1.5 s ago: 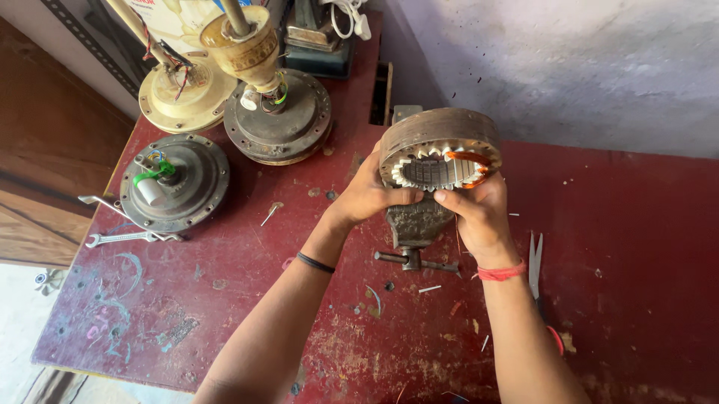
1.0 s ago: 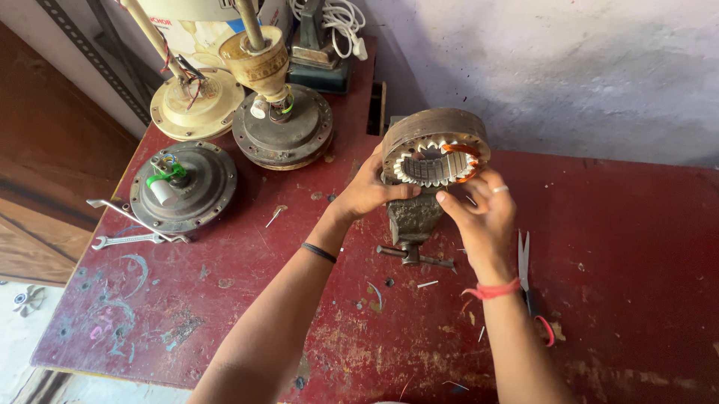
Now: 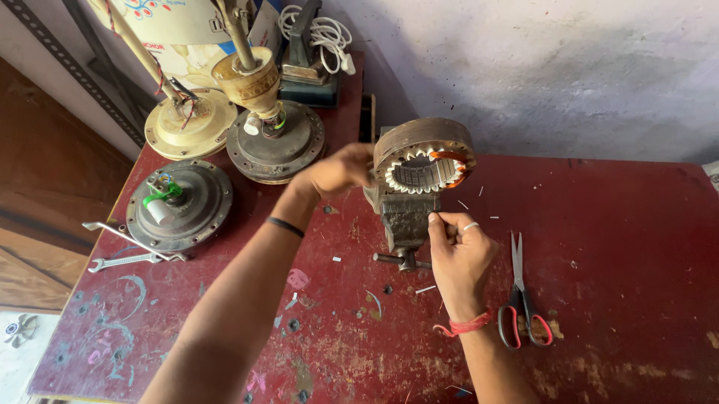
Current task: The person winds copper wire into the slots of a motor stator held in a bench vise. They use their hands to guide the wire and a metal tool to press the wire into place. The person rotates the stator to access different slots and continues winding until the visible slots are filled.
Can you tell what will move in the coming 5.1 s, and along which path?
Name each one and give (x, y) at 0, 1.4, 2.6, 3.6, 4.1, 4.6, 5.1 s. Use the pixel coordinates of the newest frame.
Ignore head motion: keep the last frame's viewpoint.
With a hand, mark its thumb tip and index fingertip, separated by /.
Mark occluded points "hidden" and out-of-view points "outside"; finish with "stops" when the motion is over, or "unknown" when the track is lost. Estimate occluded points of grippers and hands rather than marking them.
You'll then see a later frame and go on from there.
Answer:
thin copper wire: (436, 205) (423, 195) (425, 193) (427, 194) (429, 197) (431, 198) (436, 196)
left hand: (372, 185)/(404, 154) (398, 165)/(397, 166) (404, 158)/(418, 154) (411, 167)/(418, 156) (407, 216)/(394, 151) (414, 207)/(409, 162) (408, 209)/(411, 148)
right hand: (433, 215)/(435, 217) (421, 195)/(426, 202) (423, 194)/(427, 204) (425, 197)/(428, 203) (428, 200)/(431, 208) (430, 201)/(433, 208) (433, 198)/(436, 205)

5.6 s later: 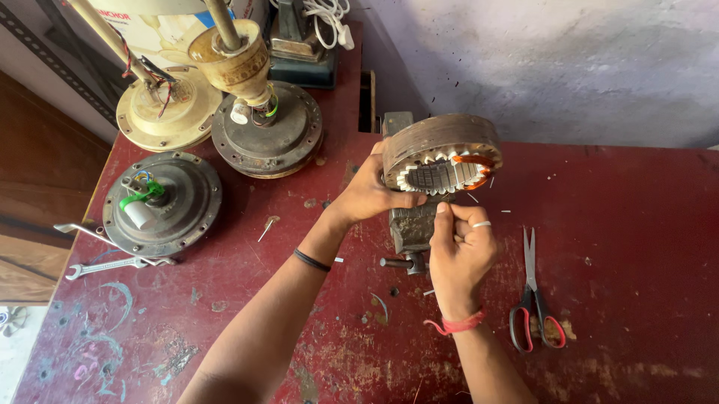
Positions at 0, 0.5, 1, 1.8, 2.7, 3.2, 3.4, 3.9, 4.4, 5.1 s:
thin copper wire: (445, 200) (461, 238) (461, 238) hidden (453, 305) (446, 199) (453, 204) (445, 270) (450, 248) (450, 248)
left hand: (421, 204)/(422, 152) (424, 204)/(417, 146) (421, 206)/(412, 150) (418, 202)/(419, 167) (418, 207)/(421, 170) (417, 206)/(418, 170) (416, 207)/(417, 170) (420, 208)/(421, 170) (423, 208)/(422, 156) (422, 208)/(420, 157)
right hand: (442, 209)/(444, 213) (451, 198)/(477, 136) (447, 200)/(457, 154) (442, 207)/(468, 172) (463, 361)/(458, 354) (443, 201)/(451, 200) (453, 207)/(454, 205) (454, 356)/(462, 337) (458, 205)/(480, 122) (445, 207)/(444, 174)

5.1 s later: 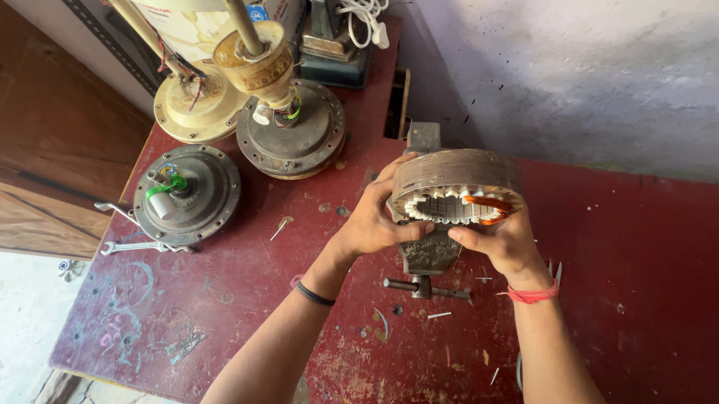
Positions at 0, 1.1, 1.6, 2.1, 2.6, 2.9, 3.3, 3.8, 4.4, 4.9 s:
thin copper wire: (452, 279) (452, 279) (453, 277) (448, 294) (414, 283) (411, 299) (410, 303) (419, 349) (452, 276) (439, 272)
left hand: (428, 233)/(432, 178) (421, 230)/(420, 169) (420, 230)/(423, 190) (415, 234)/(417, 182) (407, 265)/(402, 253) (414, 271)/(431, 262) (420, 280)/(436, 269) (441, 287)/(441, 271) (437, 272)/(429, 264) (435, 277)/(431, 266)
right hand: (454, 234)/(457, 198) (451, 242)/(474, 220) (452, 327)/(449, 326) (456, 368)/(468, 350) (417, 286)/(424, 274) (415, 293)/(411, 285) (408, 304)/(399, 305) (407, 374)/(399, 358) (469, 274)/(472, 263) (444, 281)/(443, 261)

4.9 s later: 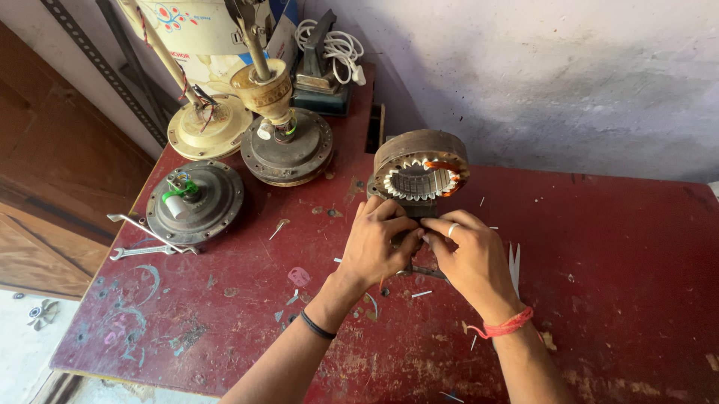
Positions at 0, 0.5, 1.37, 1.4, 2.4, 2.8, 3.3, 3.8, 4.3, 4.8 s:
wooden tool drawer: (376, 127) (376, 127) (376, 127) (376, 127) (383, 144) (395, 159) (399, 160) (399, 156) (381, 146) (375, 133)
left hand: (420, 235)/(416, 229) (418, 245)/(416, 233) (357, 188)/(352, 191) (357, 188)/(350, 193) (364, 193)/(357, 193) (358, 195)/(352, 197) (362, 193)/(356, 195) (363, 191)/(357, 194) (364, 196)/(357, 194) (362, 189)/(354, 187)
right hand: (427, 236)/(425, 220) (429, 226)/(429, 219) (507, 178)/(507, 171) (508, 172)/(508, 165) (387, 161)/(392, 157) (428, 168)/(428, 159) (430, 167)/(431, 161) (432, 161)/(432, 162) (400, 163)/(391, 162) (455, 115)/(446, 105)

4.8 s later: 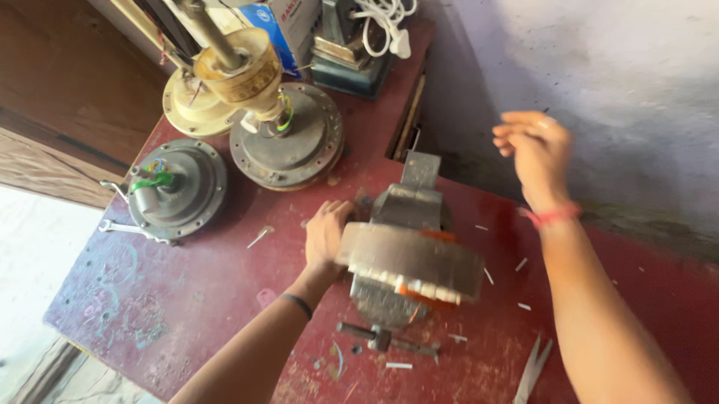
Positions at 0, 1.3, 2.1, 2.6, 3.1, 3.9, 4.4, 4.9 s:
thin copper wire: hidden hidden (436, 346) outside (443, 316) (417, 394) outside outside
left hand: (363, 224)/(354, 217) (406, 333)/(410, 263) (413, 313)/(410, 256) (411, 316)/(412, 260) (412, 315)/(412, 264) (403, 344)/(400, 258) outside/(421, 403) (403, 398)/(415, 370)
right hand: (516, 137)/(507, 120) (423, 339)/(462, 279) (439, 365)/(438, 358) outside (438, 341)/(445, 336) outside outside outside

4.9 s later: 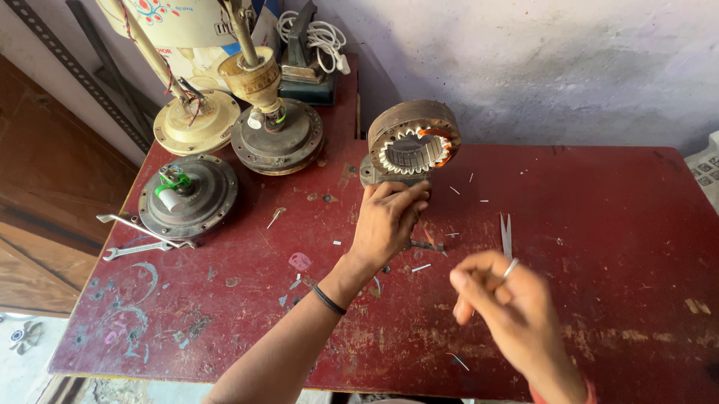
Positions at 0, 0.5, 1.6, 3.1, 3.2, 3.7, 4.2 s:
thin copper wire: (440, 249) (454, 176) (435, 168) (423, 232) (424, 235) (432, 181) (430, 183)
left hand: (425, 204)/(426, 182) (413, 186)/(386, 169) (387, 102)/(413, 126) (407, 182)/(404, 136) stops
right hand: (460, 279)/(454, 281) (458, 176)/(462, 186) (433, 169)/(436, 179) (418, 184)/(420, 181) (427, 185)/(426, 184) (435, 188)/(434, 196) (430, 191)/(430, 202)

